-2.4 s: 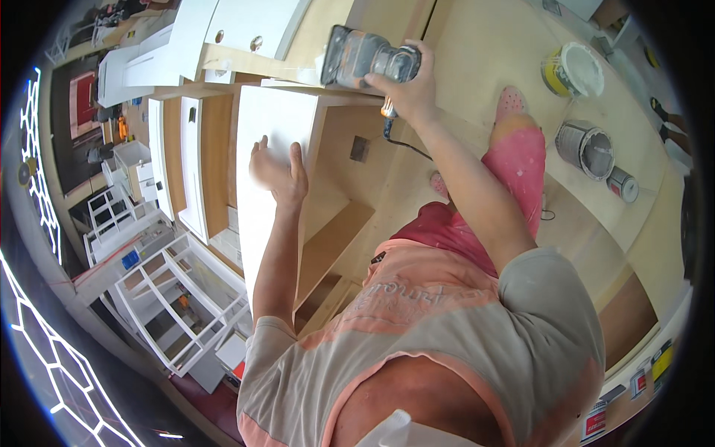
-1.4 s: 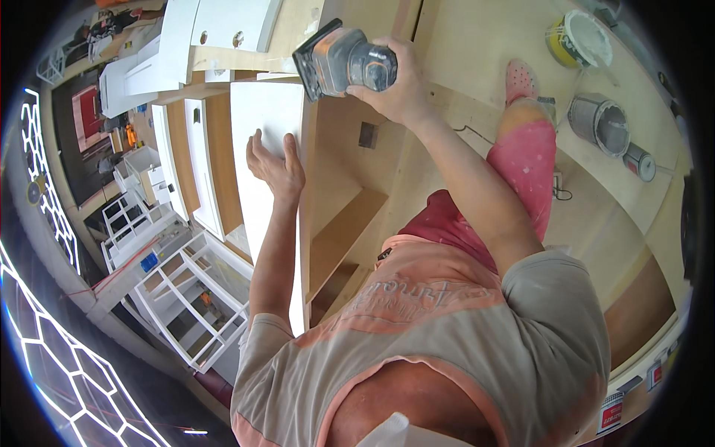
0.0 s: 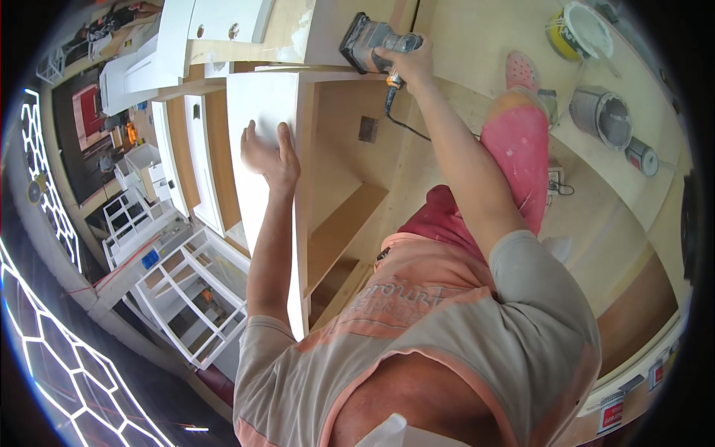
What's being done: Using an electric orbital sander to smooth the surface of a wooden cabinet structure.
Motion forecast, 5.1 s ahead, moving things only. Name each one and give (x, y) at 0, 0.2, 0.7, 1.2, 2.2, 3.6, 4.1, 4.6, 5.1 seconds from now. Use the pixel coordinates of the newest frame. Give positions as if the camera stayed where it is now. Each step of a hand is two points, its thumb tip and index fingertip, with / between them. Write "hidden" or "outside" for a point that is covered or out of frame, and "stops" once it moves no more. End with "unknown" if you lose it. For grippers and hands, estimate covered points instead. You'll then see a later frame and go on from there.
gray and orange electric sander: (377, 46) (389, 50) (384, 22) (390, 54) (389, 29) (377, 31) (349, 43) outside (370, 20)
right hand: (379, 49)/(417, 38) (387, 55)/(423, 44) (384, 30)/(419, 14) (390, 61)/(421, 53) (388, 42)/(425, 27) (376, 47)/(416, 19) (353, 68)/(394, 23) outside (370, 36)/(416, 3)

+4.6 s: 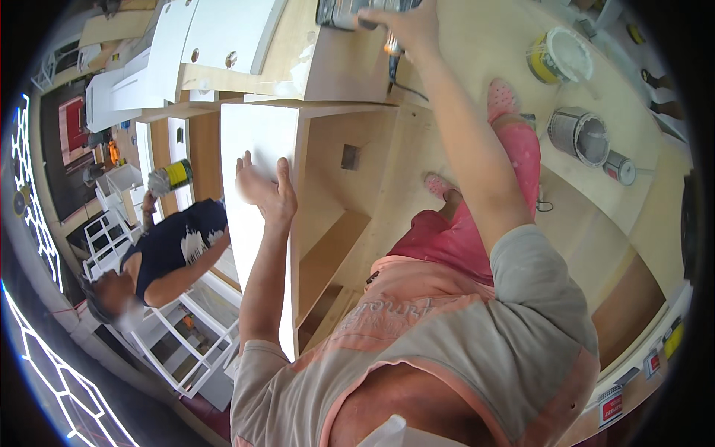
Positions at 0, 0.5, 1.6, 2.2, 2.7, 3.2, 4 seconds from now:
gray and orange electric sander: (360, 9) (360, 57) (373, 81) (377, 97) (384, 83) (377, 97) (375, 99)
right hand: (365, 14)/outside (360, 73)/(404, 39) (384, 85)/(407, 70) (392, 87)/(401, 89) (393, 79)/(412, 76) (387, 98)/(407, 91) (383, 115)/(399, 88)

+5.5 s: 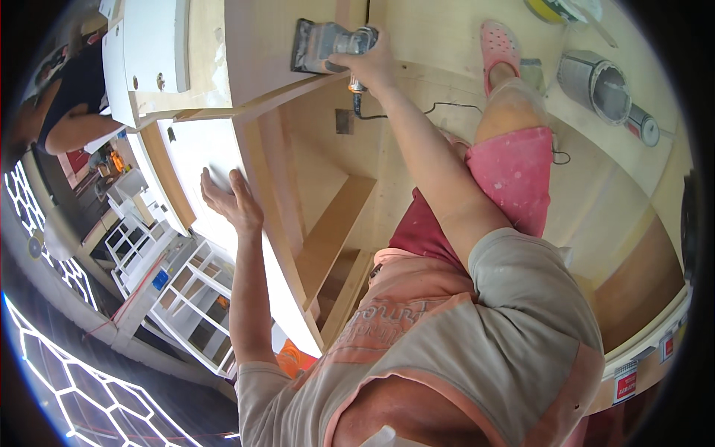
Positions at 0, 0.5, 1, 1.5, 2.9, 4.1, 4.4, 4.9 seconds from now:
gray and orange electric sander: (330, 47) (307, 22) (296, 61) (274, 29) outside hidden hidden outside
left hand: (236, 171)/(204, 171) (236, 172)/(204, 172) (238, 171)/(205, 170) (241, 171)/(208, 170) (237, 187)/(205, 201) (234, 226)/(234, 247) (237, 219)/(235, 238) (217, 192)/(218, 220)
right hand: (335, 59)/(369, 29) (313, 33)/outside (303, 79)/(339, 29) (283, 47)/outside unknown

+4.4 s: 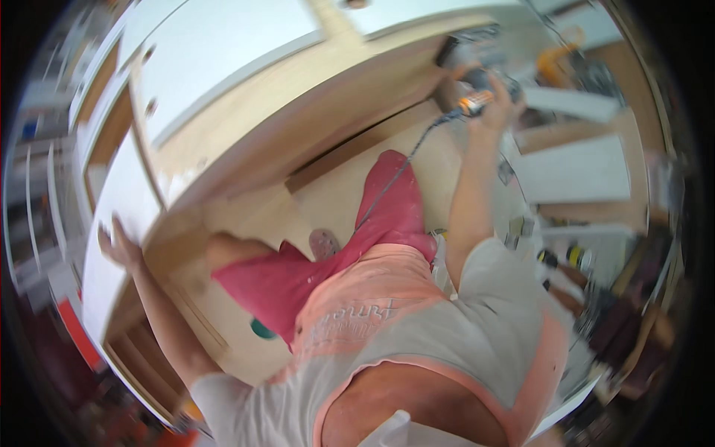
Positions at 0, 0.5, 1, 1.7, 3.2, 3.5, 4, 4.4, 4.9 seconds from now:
gray and orange electric sander: (478, 65) (409, 82) (327, 137) (344, 126) (296, 158) (335, 129) (283, 172) (269, 173) (252, 186)
left hand: (114, 216)/(102, 222) (118, 192)/(102, 203) (113, 212)/(101, 220) (368, 216)/(351, 187) (296, 209)/(313, 180) (335, 189)/(352, 158) (280, 215)/(293, 205) (262, 230)/(289, 195) (252, 226)/(264, 216)
right hand: (493, 74)/(517, 82) (412, 109)/(457, 95) (322, 186)/(380, 140) (346, 177)/(385, 126) (304, 202)/(334, 145) (337, 174)/(377, 118) (285, 214)/(313, 157) (271, 229)/(292, 160) (265, 240)/(272, 178)

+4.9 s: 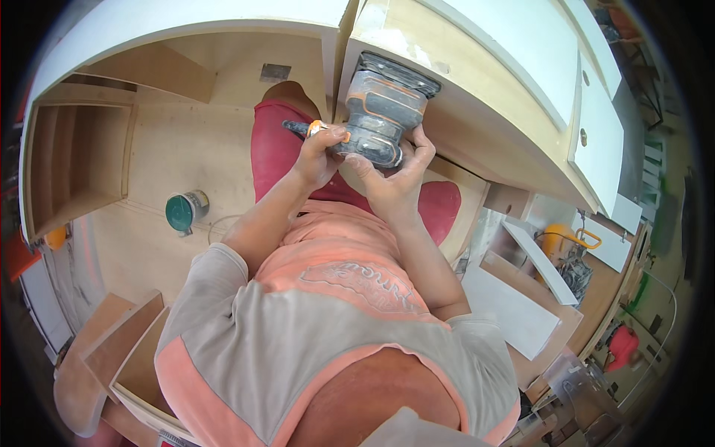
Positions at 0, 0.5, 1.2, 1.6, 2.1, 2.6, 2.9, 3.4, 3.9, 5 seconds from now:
gray and orange electric sander: (385, 107) (370, 100) (426, 124) (446, 129) (471, 145) (445, 141) (466, 152) (446, 140) (460, 134) (460, 137)
left hand: (336, 131)/(353, 135) (323, 123)/(344, 124) (396, 155)/(405, 152) (412, 159)/(424, 158) (444, 178)/(451, 171) (407, 157)/(433, 161) (425, 169)/(434, 201) (445, 157)/(450, 158) (463, 156)/(467, 158) (401, 143)/(408, 141)
right hand: (350, 157)/(410, 123) (339, 155)/(393, 118) (408, 173)/(446, 145) (426, 177)/(470, 151) (457, 192)/(487, 169) (411, 178)/(467, 161) (435, 178)/(488, 175) (413, 176)/(472, 163) (419, 163)/(488, 169) (426, 160)/(484, 174)

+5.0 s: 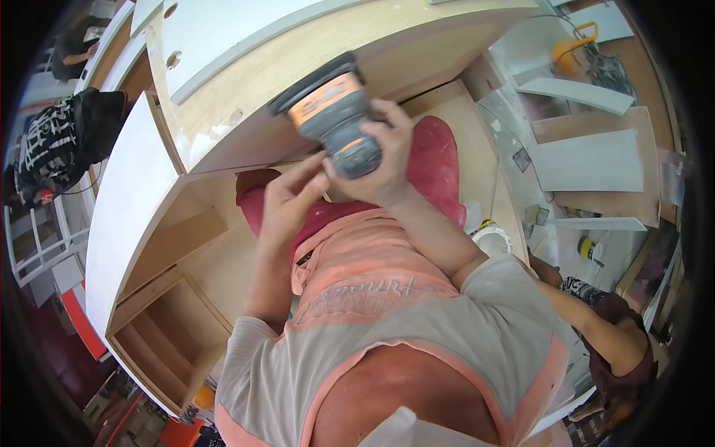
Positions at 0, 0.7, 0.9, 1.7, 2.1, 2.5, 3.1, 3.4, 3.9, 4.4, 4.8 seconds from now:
gray and orange electric sander: (332, 115) (339, 108) (401, 73) (383, 79) (343, 100) (314, 128) (302, 144) (308, 136) (344, 117) (354, 102) (385, 86)
left hand: (304, 170)/(318, 155) (128, 119)/(107, 125) (133, 113)/(118, 113) (131, 77)/(125, 100) (141, 74)/(128, 105) (124, 93)/(116, 105) (339, 175)/(328, 159) (348, 172)/(335, 157) (383, 162)/(375, 142) (394, 151)/(388, 130) (409, 144)/(408, 122)
right hand: (338, 156)/(377, 119) (340, 145)/(378, 111) (388, 109)/(450, 80) (368, 120)/(422, 89) (337, 139)/(389, 109) (311, 170)/(336, 139) (304, 206)/(321, 154) (313, 202)/(336, 138) (342, 174)/(379, 107) (354, 162)/(392, 91) (377, 150)/(418, 86)

